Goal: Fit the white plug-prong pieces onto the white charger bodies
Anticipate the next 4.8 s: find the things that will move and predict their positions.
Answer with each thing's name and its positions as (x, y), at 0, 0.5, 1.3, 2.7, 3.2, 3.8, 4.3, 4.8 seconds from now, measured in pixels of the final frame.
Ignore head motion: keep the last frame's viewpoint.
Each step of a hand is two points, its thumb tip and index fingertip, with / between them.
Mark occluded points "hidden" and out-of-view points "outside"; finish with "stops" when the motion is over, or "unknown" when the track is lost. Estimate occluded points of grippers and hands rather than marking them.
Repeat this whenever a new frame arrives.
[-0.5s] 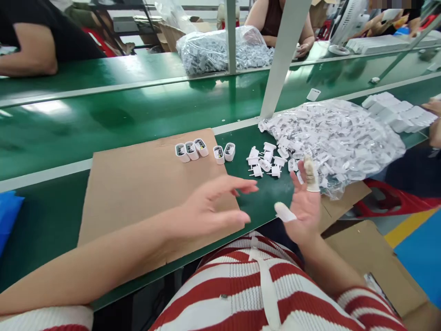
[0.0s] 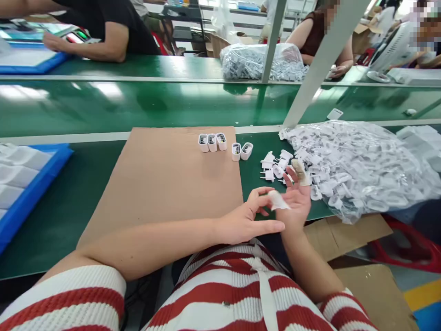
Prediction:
white charger body: (203, 143) (202, 141) (217, 174) (214, 173) (208, 172) stops
white plug-prong piece: hidden (288, 175) (252, 162) (238, 168) (226, 175) stops
left hand: (282, 227)/(284, 205) (214, 149)/(200, 133) (224, 185)/(223, 166) (221, 183)/(223, 165) (219, 177)/(222, 173) stops
right hand: (273, 188)/(297, 164) (284, 172)/(281, 165) (244, 157)/(241, 157) (229, 164)/(227, 156) (220, 169)/(210, 164) (219, 168)/(211, 164) (219, 169)/(210, 166) (220, 168)/(214, 168)

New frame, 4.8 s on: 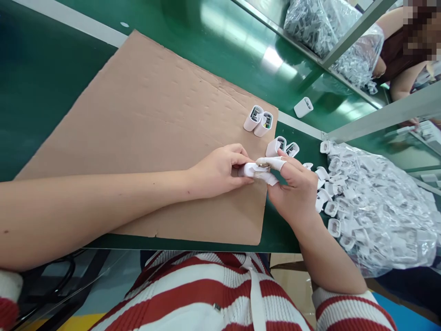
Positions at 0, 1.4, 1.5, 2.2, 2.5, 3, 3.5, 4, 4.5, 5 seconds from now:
white charger body: (246, 170) (217, 42) stops
white charger body: (254, 118) (254, 118) (254, 118) (254, 118) (254, 118) (254, 118) (254, 118) (254, 118) (256, 120) (266, 179)
white charger body: (303, 108) (282, 91) (282, 88) (275, 175) (260, 172) (262, 173) (289, 181) (237, 52) outside outside
white plug-prong piece: (252, 169) (218, 21) stops
white plug-prong piece: hidden hidden hidden (345, 172) (280, 169) (283, 172) (321, 180) (244, 38) hidden hidden
white plug-prong piece: hidden hidden hidden hidden hidden hidden hidden (335, 177) outside (344, 194)
left hand: (260, 180)/(256, 176) (287, 104)/(283, 87) (288, 99)/(280, 90) (270, 188)/(263, 175) (266, 182)/(258, 183) (267, 183)/(257, 184) (271, 185)/(262, 173) (243, 65)/(227, 53) (253, 135)/(262, 115) (267, 194)/(261, 169)
right hand: (263, 169)/(256, 166) (321, 151)/(316, 143) (329, 148)/(314, 147) (283, 171)/(279, 159) (271, 174)/(264, 166) (271, 173)/(267, 179) (300, 163)/(306, 143) (298, 172)/(301, 159) (312, 159)/(309, 146) (286, 170)/(286, 158)

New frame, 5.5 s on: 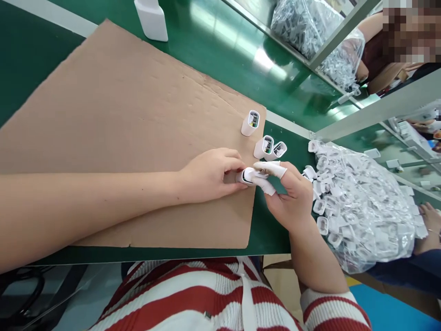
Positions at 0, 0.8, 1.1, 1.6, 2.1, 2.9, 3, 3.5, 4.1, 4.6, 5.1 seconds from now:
white charger body: (245, 177) (241, 178) (265, 168) (232, 62) (175, 28) stops
white charger body: (250, 122) (250, 122) (250, 122) (250, 122) (255, 125) (246, 172) (244, 171) (238, 170) (233, 171) (258, 178) (233, 49)
white plug-prong piece: (250, 175) (248, 180) (285, 165) (240, 48) hidden hidden hidden hidden hidden hidden hidden
white plug-prong piece: hidden hidden hidden (339, 200) (392, 204) (272, 170) (255, 170) (241, 168) (234, 171) (280, 177) (237, 34)
left hand: (250, 185)/(248, 178) (250, 184)/(246, 180) (254, 173)/(249, 160) (236, 75)/(218, 57) (251, 143)/(255, 120) (248, 183)/(249, 173) (248, 181)/(249, 176) (246, 181)/(248, 177) (246, 182)/(244, 178) (251, 183)/(248, 175) (233, 65)/(224, 52)
right hand: (258, 175)/(255, 167) (257, 175)/(250, 171) (293, 168)/(297, 151) (301, 193)/(291, 183) (286, 180)/(292, 162) (268, 173)/(261, 161) (263, 176)/(254, 164) (264, 176)/(249, 168) (258, 172)/(243, 173) (259, 171)/(257, 154) (283, 163)/(284, 148)

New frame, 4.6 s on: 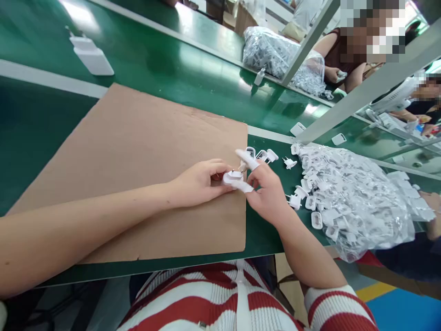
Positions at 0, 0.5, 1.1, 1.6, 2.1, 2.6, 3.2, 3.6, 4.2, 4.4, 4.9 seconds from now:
white charger body: (231, 180) (209, 87) (121, 53) (121, 53) (121, 53) (121, 53) (121, 53) (121, 53) (121, 53) (121, 53) hidden
white charger body: (249, 154) (249, 154) (251, 156) (232, 175) (220, 176) (223, 175) (233, 153) (206, 89) (190, 84) stops
white charger body: (298, 130) (298, 130) (298, 130) (298, 130) (298, 130) (298, 130) (298, 130) (298, 130) (237, 146) (239, 176) (229, 176)
white plug-prong piece: (235, 175) (209, 78) (111, 36) (111, 36) (111, 36) (111, 36) (111, 36) (111, 36) (111, 36) (111, 36) hidden
white plug-prong piece: hidden (280, 163) (294, 149) (250, 168) (209, 169) (215, 168) (239, 142) (204, 79) (94, 15) stops
white plug-prong piece: hidden hidden hidden hidden hidden hidden hidden (290, 163) (268, 158) (247, 168) (231, 172)
left hand: (237, 188)/(236, 182) (213, 96)/(205, 88) (258, 170)/(254, 154) (237, 185)/(234, 176) (236, 183)/(230, 182) (235, 184)/(228, 183) (238, 162)/(232, 149) (219, 97)/(199, 80) (240, 152)/(239, 143) (243, 184)/(244, 175) (241, 182)/(237, 182)
right hand: (243, 177)/(239, 163) (271, 168)/(269, 154) (287, 146)/(281, 145) (250, 169)/(248, 161) (239, 175)/(229, 172) (241, 176)/(236, 182) (276, 157)/(275, 147) (283, 163)/(283, 157) (268, 158)/(270, 155) (252, 171)/(250, 161) (242, 173)/(236, 168)

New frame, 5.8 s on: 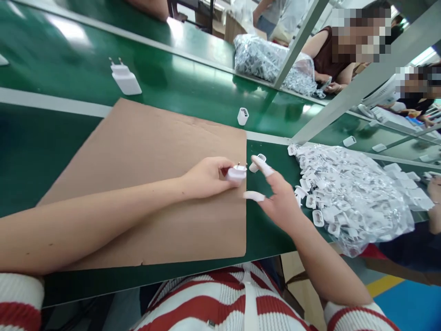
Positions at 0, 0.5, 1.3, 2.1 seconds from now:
white charger body: (236, 176) (199, 96) (181, 92) (181, 92)
white charger body: (243, 116) (243, 116) (235, 106) (242, 184)
white plug-prong piece: (239, 169) (197, 87) (178, 81) (178, 81)
white plug-prong piece: hidden (292, 199) (281, 156) (249, 182)
left hand: (241, 182)/(239, 175) (212, 103)/(195, 96) (229, 111)/(221, 107) (248, 192)/(245, 186)
right hand: (252, 188)/(253, 164) (297, 208)/(288, 194) (286, 159)/(279, 153) (258, 186)/(249, 181)

